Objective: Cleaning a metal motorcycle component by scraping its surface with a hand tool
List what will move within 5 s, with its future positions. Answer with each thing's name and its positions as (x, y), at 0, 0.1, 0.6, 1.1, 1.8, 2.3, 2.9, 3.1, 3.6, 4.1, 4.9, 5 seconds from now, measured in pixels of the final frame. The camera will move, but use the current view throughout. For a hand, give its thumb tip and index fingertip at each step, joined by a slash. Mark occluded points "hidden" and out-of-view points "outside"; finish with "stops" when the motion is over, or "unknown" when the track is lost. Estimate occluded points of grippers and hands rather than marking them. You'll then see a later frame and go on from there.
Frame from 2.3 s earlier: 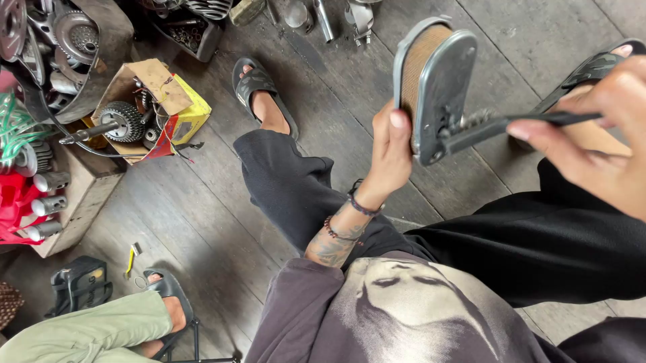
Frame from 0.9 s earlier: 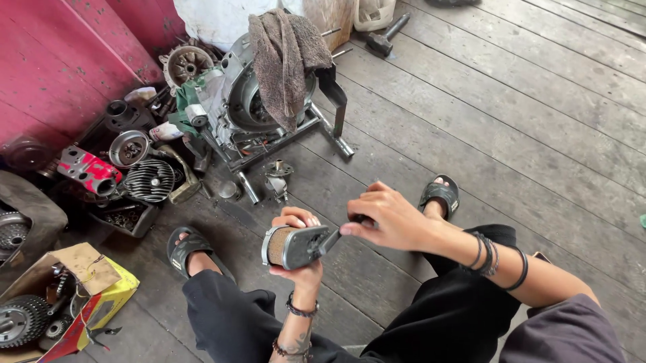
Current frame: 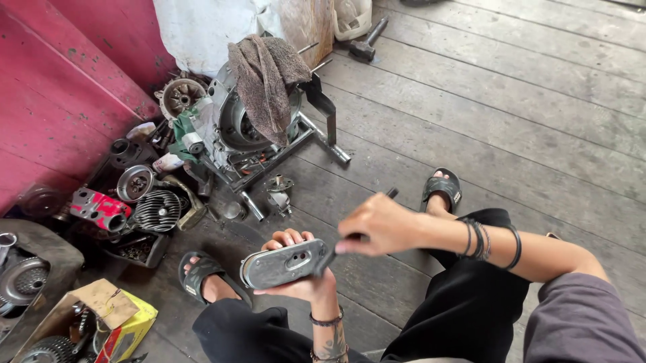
oval metal air filter: (284, 265) (287, 265) (305, 263) (305, 255) (309, 252) (309, 256) (310, 255) (311, 257) stops
black-handled wire brush: (351, 238) (352, 234) (360, 222) (356, 227) (359, 209) (363, 205) (365, 212) (366, 207) (368, 210) (368, 211) (372, 215) (372, 218)
left hand: (254, 292)/(282, 253) (256, 292)/(284, 255) (272, 283)/(305, 251) (274, 269)/(307, 246) (278, 269)/(311, 243) (280, 274)/(315, 246) stops
right hand: (335, 251)/(356, 242) (336, 245)/(358, 239) (340, 250)/(362, 230) (338, 268)/(356, 239) (338, 238)/(362, 215) (336, 233)/(367, 210) (337, 246)/(363, 223) (339, 236)/(369, 212) (338, 240)/(366, 216) (337, 237)/(369, 216) (341, 246)/(373, 223) (339, 248)/(374, 227)

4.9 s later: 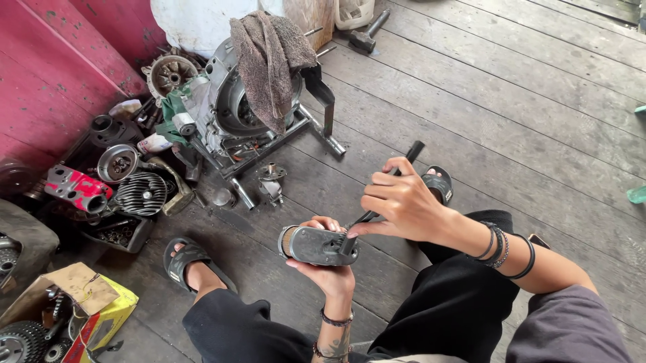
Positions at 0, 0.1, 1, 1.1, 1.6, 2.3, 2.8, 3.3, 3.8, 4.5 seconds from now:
black-handled wire brush: (378, 205) (379, 208) (381, 209) (383, 206) (382, 209) (383, 208) (382, 211) (370, 221) (366, 245) (366, 248)
right hand: (344, 235)/(379, 213) (343, 237)/(380, 217) (348, 242)/(379, 217) (350, 235)/(383, 211) (348, 243)/(378, 218) (351, 235)/(383, 213) (348, 241)/(378, 219) (362, 233)/(383, 223) (362, 251)/(382, 243) (360, 255)/(383, 250)

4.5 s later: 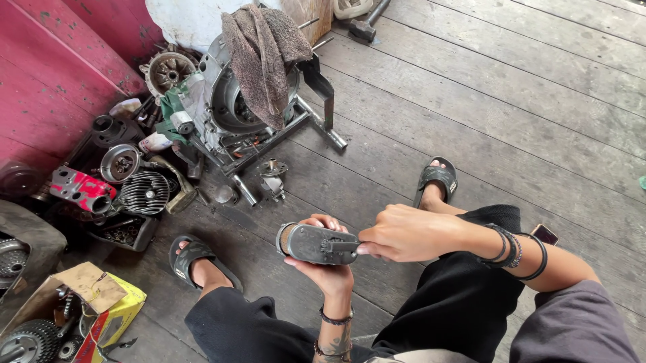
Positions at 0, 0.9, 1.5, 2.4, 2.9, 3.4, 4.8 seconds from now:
black-handled wire brush: (365, 245) (364, 249) (365, 250) (366, 244) (359, 246) (363, 245) (374, 227)
left hand: (285, 261)/(322, 233) (287, 263)/(323, 236) (278, 258)/(321, 232) (275, 258)/(315, 232) (276, 259)/(317, 231) (272, 258)/(313, 231) (269, 254)/(310, 232)
right hand: (360, 253)/(383, 246) (361, 257)/(383, 250) (358, 254)/(383, 256) (362, 247)/(381, 247) (353, 250)/(372, 254) (360, 247)/(378, 248) (366, 240)/(375, 230)

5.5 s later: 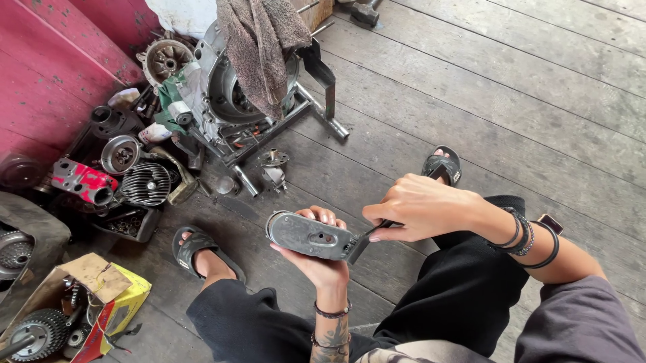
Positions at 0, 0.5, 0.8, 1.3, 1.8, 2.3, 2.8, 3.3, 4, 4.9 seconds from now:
right hand: (371, 239)/(388, 222) (368, 246)/(383, 229) (366, 246)/(379, 230) (371, 242)/(385, 225) (367, 239)/(384, 223) (365, 248)/(383, 231) (367, 237)/(383, 221) (361, 246)/(373, 233) (361, 236)/(373, 223) (361, 246)/(378, 232)

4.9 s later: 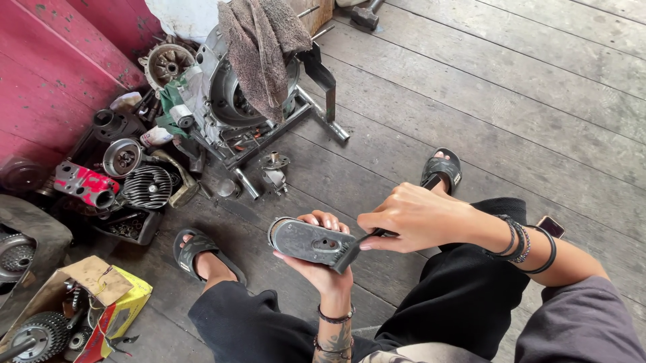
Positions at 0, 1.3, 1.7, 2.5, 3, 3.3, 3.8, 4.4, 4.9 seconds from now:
oval metal air filter: (312, 241) (322, 239) (322, 240) (325, 240) (324, 239) (325, 239) (324, 239) (317, 242) (333, 242)
black-handled wire brush: (378, 232) (377, 224) (382, 227) (380, 228) (377, 227) (377, 229) (376, 235) (378, 219) (379, 213)
left hand: (273, 247)/(314, 227) (285, 248)/(329, 230) (285, 248)/(328, 229) (284, 243)/(331, 225) (282, 246)/(330, 226) (284, 245)/(330, 225) (283, 245)/(331, 226) (277, 245)/(320, 228) (291, 243)/(338, 229)
right hand: (362, 248)/(379, 234) (363, 238)/(381, 222) (367, 240)/(387, 223) (364, 242)/(384, 228) (362, 240)/(380, 229) (362, 243)/(379, 231) (361, 249)/(379, 236) (366, 233)/(382, 220) (367, 226)/(381, 215)

